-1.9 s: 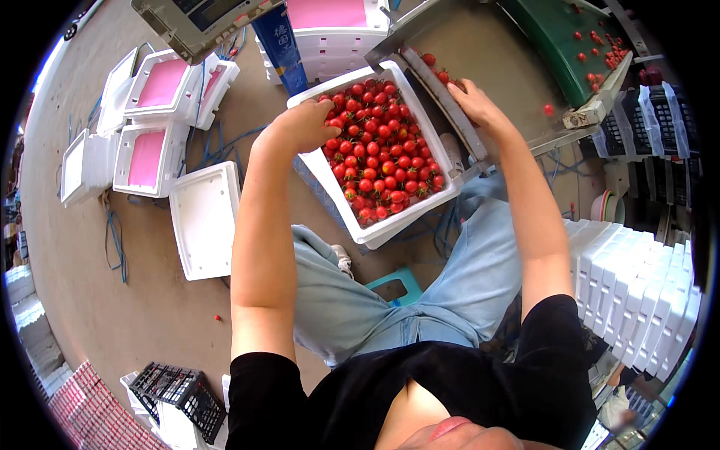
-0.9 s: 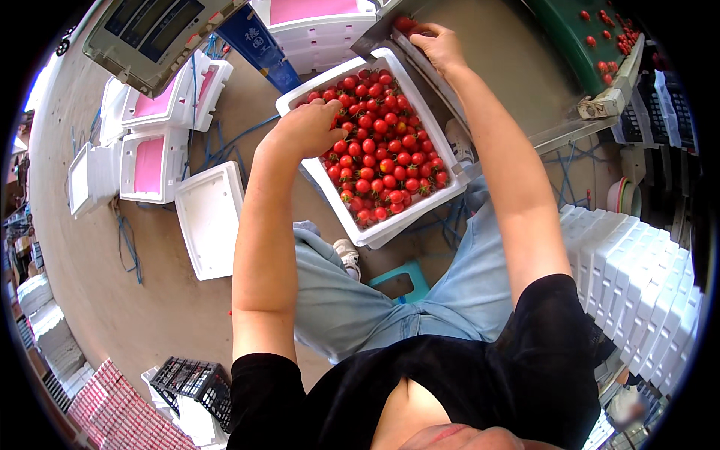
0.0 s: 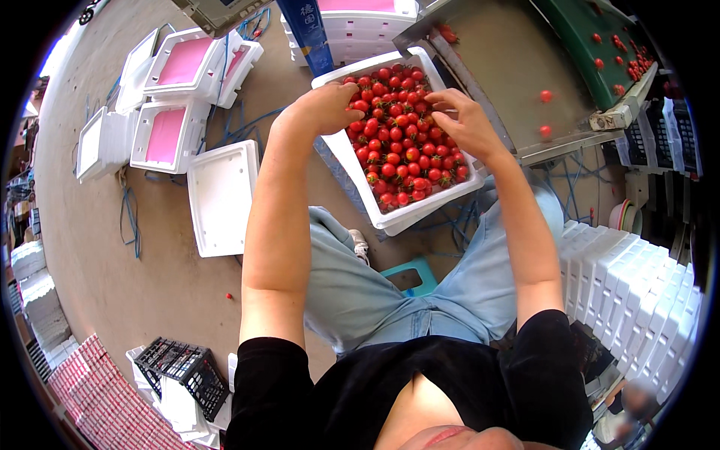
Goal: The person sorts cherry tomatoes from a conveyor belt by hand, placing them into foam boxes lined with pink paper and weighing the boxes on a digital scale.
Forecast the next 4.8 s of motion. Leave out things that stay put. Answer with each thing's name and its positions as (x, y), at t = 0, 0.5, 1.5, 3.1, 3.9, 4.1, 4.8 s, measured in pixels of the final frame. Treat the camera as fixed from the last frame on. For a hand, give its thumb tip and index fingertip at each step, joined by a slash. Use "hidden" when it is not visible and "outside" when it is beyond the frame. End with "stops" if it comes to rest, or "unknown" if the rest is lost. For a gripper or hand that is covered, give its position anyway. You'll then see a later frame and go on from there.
left hand: (358, 114)/(353, 90) (356, 115)/(350, 93) (365, 120)/(358, 97) (346, 122)/(341, 97) (352, 122)/(347, 98) (354, 124)/(349, 99) (349, 121)/(344, 99)
right hand: (437, 116)/(428, 100) (487, 68)/(484, 56) (486, 98)/(474, 81) (449, 127)/(441, 101) (509, 137)/(498, 111) (510, 138)/(494, 117) (512, 131)/(507, 123)

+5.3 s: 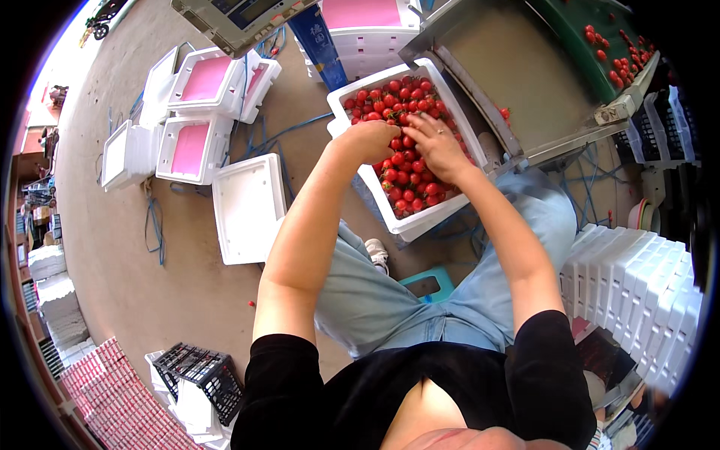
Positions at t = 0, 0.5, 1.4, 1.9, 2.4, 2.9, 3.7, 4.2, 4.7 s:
pink paper sheet: hidden hidden (545, 214) (520, 215) (521, 216) (555, 233) (420, 141) stops
white foam lid: (250, 209) (250, 209) (250, 209) (250, 209) (250, 209) (250, 209) (250, 209) (253, 216) (186, 225)
left hand: (389, 155)/(396, 135) (405, 184)/(407, 164) (456, 170)/(459, 167) (558, 266)/(564, 257) (561, 267)/(565, 262) (534, 256)/(543, 252) (282, 235)/(265, 219) (285, 240)/(276, 239) (216, 263)/(203, 261)
right hand: (417, 144)/(405, 129) (443, 185)/(441, 166) (551, 230)/(552, 226) (502, 208)/(506, 211) (504, 212)/(505, 212) (564, 245)/(561, 242) (393, 152)/(399, 150) (397, 164)/(402, 131) (434, 117)/(464, 111)

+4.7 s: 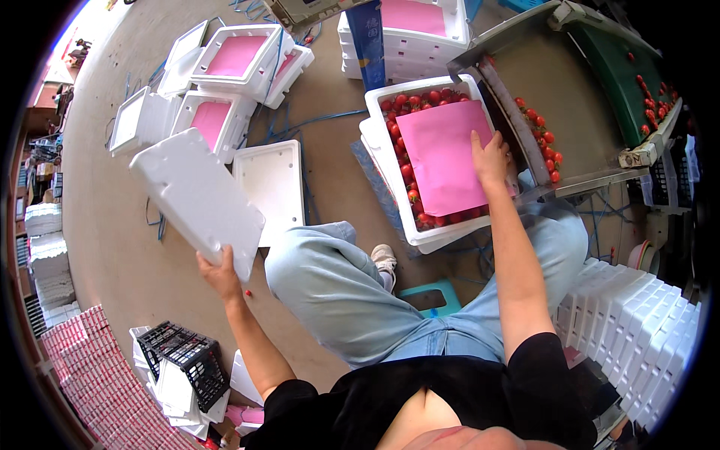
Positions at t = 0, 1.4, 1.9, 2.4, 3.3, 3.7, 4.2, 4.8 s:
white foam box full of cherry tomatoes: (439, 160) (433, 171) (402, 197) (271, 364) (333, 442) (333, 437) (339, 439) (335, 431)
white foam lid: (199, 200) (412, 161) (396, 186) (273, 319) (332, 441) (332, 436) (338, 438) (332, 433)
left hand: (226, 245)/(212, 241) (378, 177)/(378, 185) (348, 223)/(365, 216) (279, 388)/(283, 367) (351, 448)/(346, 439) (351, 441)/(349, 433) (359, 443)/(358, 435) outside
right hand: (471, 133)/(499, 133) (461, 150)/(477, 147) (445, 167)/(452, 143) (288, 312)/(252, 254) (393, 140)/(378, 135) (416, 141)/(392, 137) (428, 136)/(407, 129) (452, 171)/(435, 164)

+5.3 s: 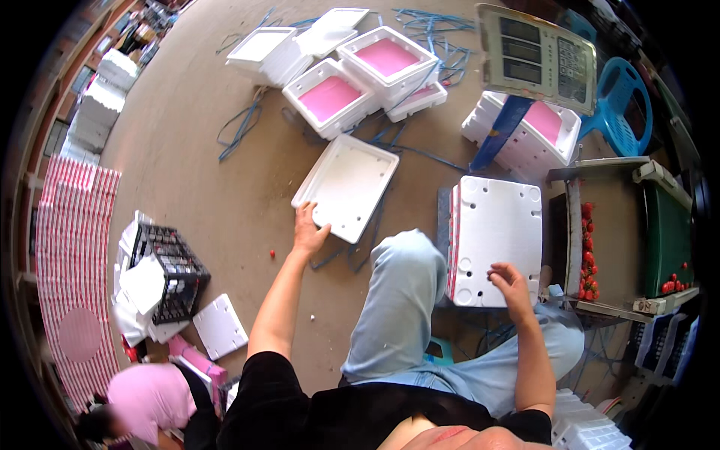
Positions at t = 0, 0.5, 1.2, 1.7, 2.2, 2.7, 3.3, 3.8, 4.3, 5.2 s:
white foam box with pink lining: (330, 98) (330, 98) (336, 140) (459, 247) (510, 256) (507, 245) (512, 252) (509, 248) stops
metal chute gate with lever: (573, 238) (573, 238) (573, 238) (573, 238) (573, 238) (561, 233) (536, 209) (523, 203) (515, 198) (519, 204)
left hand: (328, 224)/(314, 204) (319, 141)/(309, 132) (321, 164)/(314, 161) (397, 314)/(399, 300) (466, 315)/(476, 302) (558, 184)/(575, 159) (535, 153)/(543, 128) (500, 157)/(510, 135) (500, 156)/(509, 139) (498, 159)/(508, 143)
right hand: (492, 277)/(491, 268) (477, 298)/(479, 284) (466, 310)/(471, 296) (469, 320)/(466, 308) (508, 307)/(512, 309) (513, 290)/(535, 302) stops

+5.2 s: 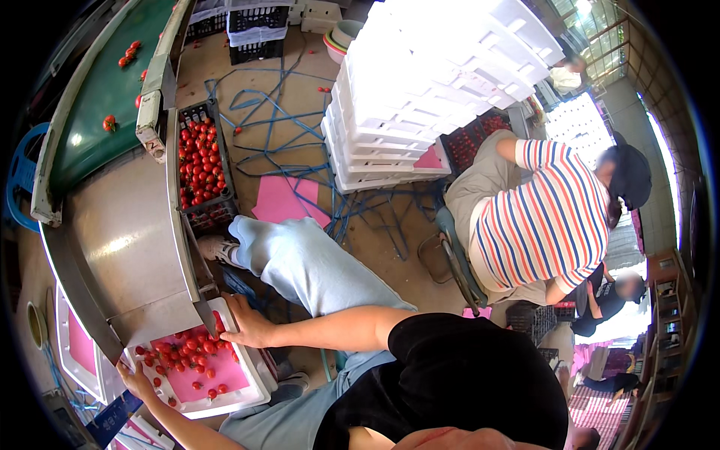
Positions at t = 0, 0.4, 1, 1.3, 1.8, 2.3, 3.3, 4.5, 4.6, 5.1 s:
metal chute gate with lever: (155, 318) (179, 311) (161, 305) (143, 312) stops
left hand: (135, 361)/(117, 355) (140, 353)/(123, 343) (113, 361)/(105, 357) (92, 359)/(78, 353) (180, 365)/(167, 355) (155, 406)/(151, 402) (199, 399)/(175, 382) (195, 391)/(166, 382) (198, 389)/(170, 382) (203, 381)/(175, 372)
right hand: (224, 334)/(223, 291) (227, 326)/(225, 293) (229, 326)/(225, 286) (228, 327)/(225, 287) (230, 321)/(226, 287) (235, 364)/(206, 343) (233, 213)/(228, 223) (185, 237)/(185, 235) (184, 233)/(184, 234) (186, 222)/(186, 227)

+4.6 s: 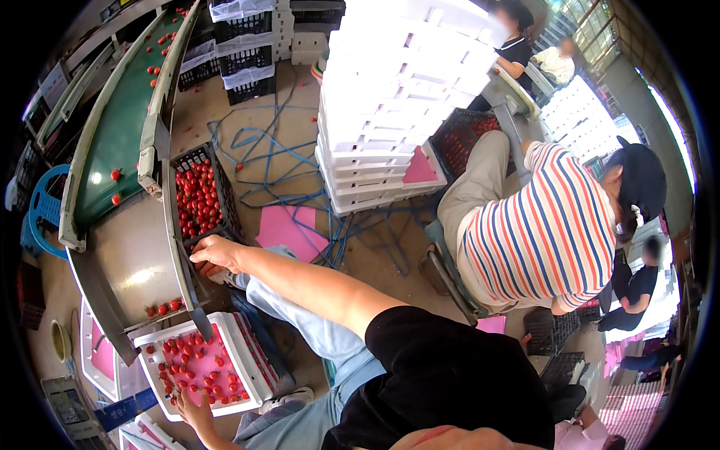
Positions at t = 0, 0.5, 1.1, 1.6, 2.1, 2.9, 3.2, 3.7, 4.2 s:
left hand: (205, 394)/(181, 387) (211, 387)/(187, 378) (220, 390)/(200, 375) (222, 390)/(202, 374) (224, 390)/(203, 374) (229, 375)/(208, 358) (234, 370)/(220, 352) (220, 371)/(216, 365) (214, 371)/(207, 367)

